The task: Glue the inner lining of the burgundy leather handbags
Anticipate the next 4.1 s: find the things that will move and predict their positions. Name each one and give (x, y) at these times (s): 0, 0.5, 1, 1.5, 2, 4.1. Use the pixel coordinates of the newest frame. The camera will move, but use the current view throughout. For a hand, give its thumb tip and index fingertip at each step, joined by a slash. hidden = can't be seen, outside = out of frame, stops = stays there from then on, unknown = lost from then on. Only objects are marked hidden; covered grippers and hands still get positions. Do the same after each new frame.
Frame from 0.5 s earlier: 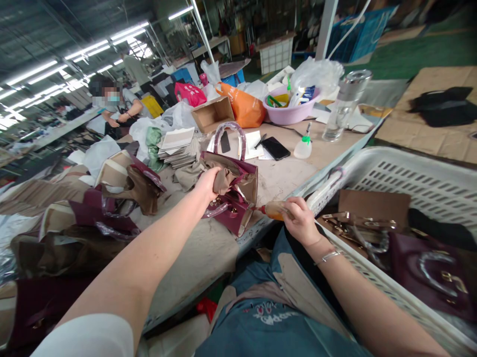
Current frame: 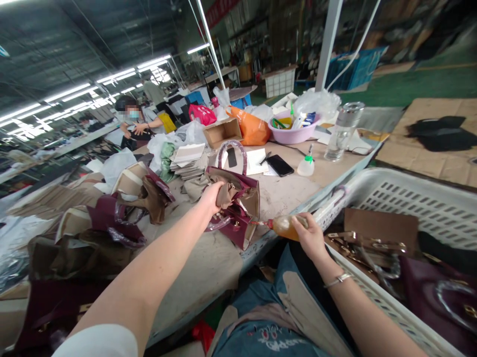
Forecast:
burgundy leather handbag: hidden (188, 198) (201, 240) (200, 251) (202, 254) (202, 259)
amber glue bottle with red nozzle: (285, 227) (279, 217) (275, 209) (277, 213) (269, 208) (269, 208)

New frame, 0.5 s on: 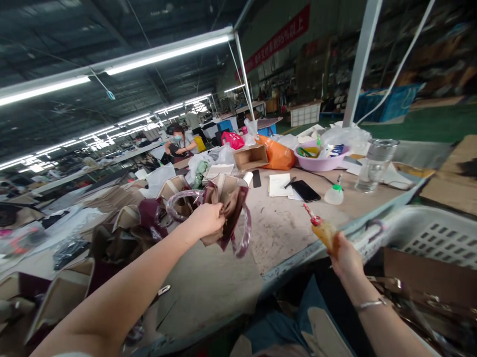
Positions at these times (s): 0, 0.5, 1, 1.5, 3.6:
burgundy leather handbag: (222, 209) (226, 251) (224, 262) (226, 264) (225, 270)
amber glue bottle with red nozzle: (305, 242) (299, 233) (302, 237) (294, 232) (294, 232)
left hand: (222, 218)/(222, 217) (219, 270)/(229, 269) (224, 280)/(239, 276) (228, 276)/(240, 260) (245, 297)/(247, 293)

